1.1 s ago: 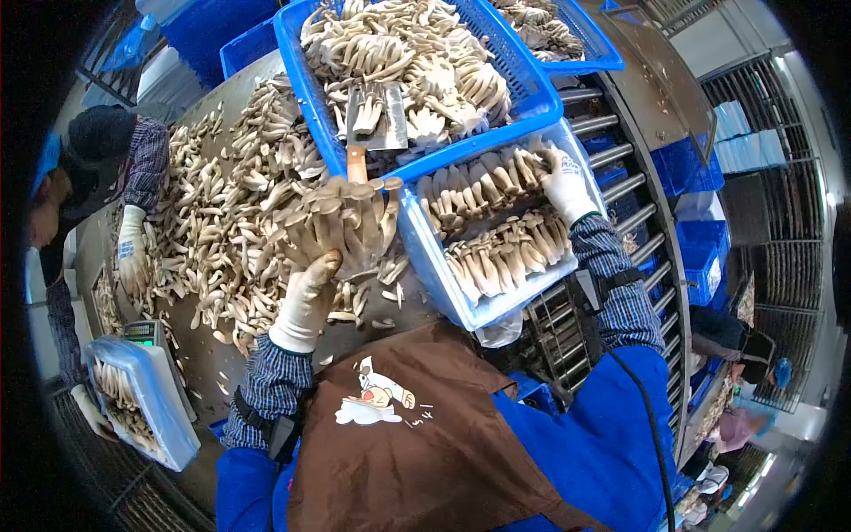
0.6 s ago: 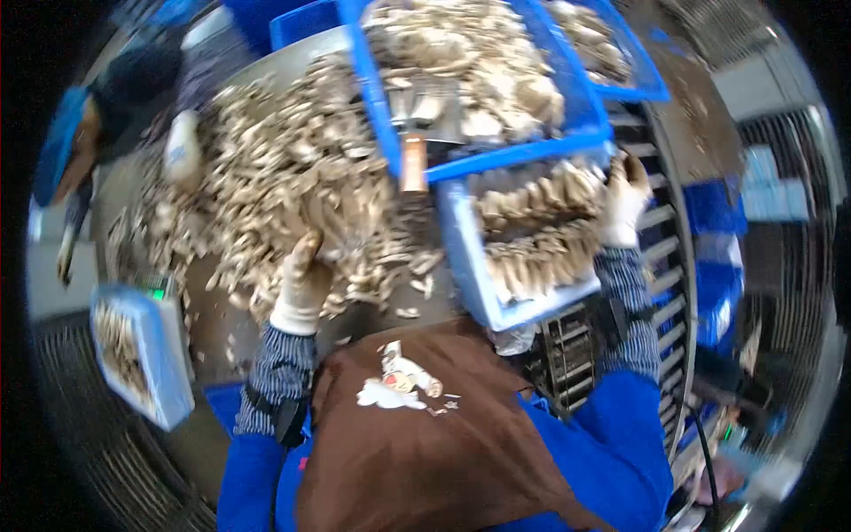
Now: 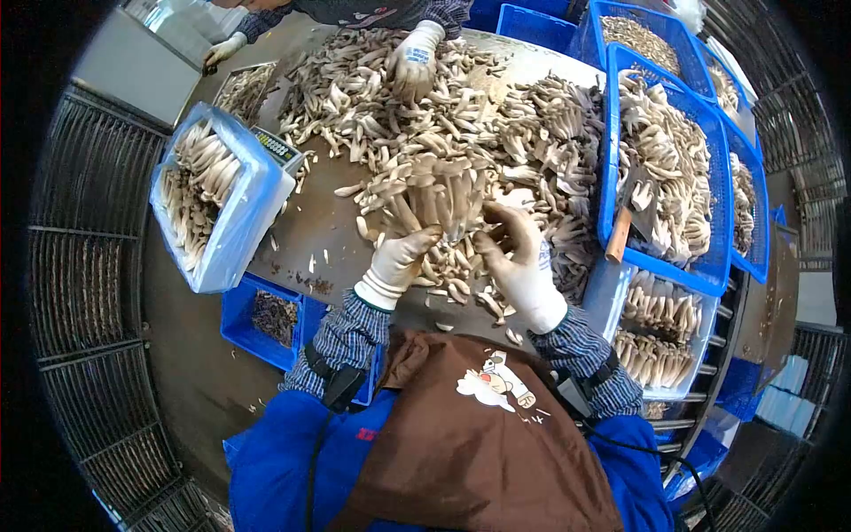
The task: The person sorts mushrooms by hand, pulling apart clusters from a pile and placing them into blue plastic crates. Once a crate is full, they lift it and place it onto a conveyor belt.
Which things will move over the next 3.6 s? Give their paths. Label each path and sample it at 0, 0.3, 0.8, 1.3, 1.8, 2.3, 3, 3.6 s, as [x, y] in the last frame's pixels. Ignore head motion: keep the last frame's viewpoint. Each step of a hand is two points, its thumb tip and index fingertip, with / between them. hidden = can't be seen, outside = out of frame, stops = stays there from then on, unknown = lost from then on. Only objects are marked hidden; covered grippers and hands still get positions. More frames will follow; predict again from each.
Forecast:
large brown-capped mushroom cluster: [433, 197] [441, 198] [448, 196] [455, 206] [466, 202] [526, 233] [513, 226] [475, 190]
small mushroom clump: hidden hidden hidden hidden [575, 270] [650, 311] hidden hidden
left hand: [425, 236]/[437, 227] [438, 234]/[443, 211] [434, 238]/[440, 216] [425, 225]/[438, 194] [443, 199]/[460, 169] [515, 242]/[513, 212] [520, 263]/[520, 220] [484, 224]/[483, 191]
right hand: [480, 238]/[493, 205] [478, 214]/[496, 193] [496, 219]/[498, 212] [513, 196]/[516, 185] [580, 274]/[577, 269] [663, 313]/[662, 292] [531, 269]/[537, 243] [499, 213]/[507, 203]

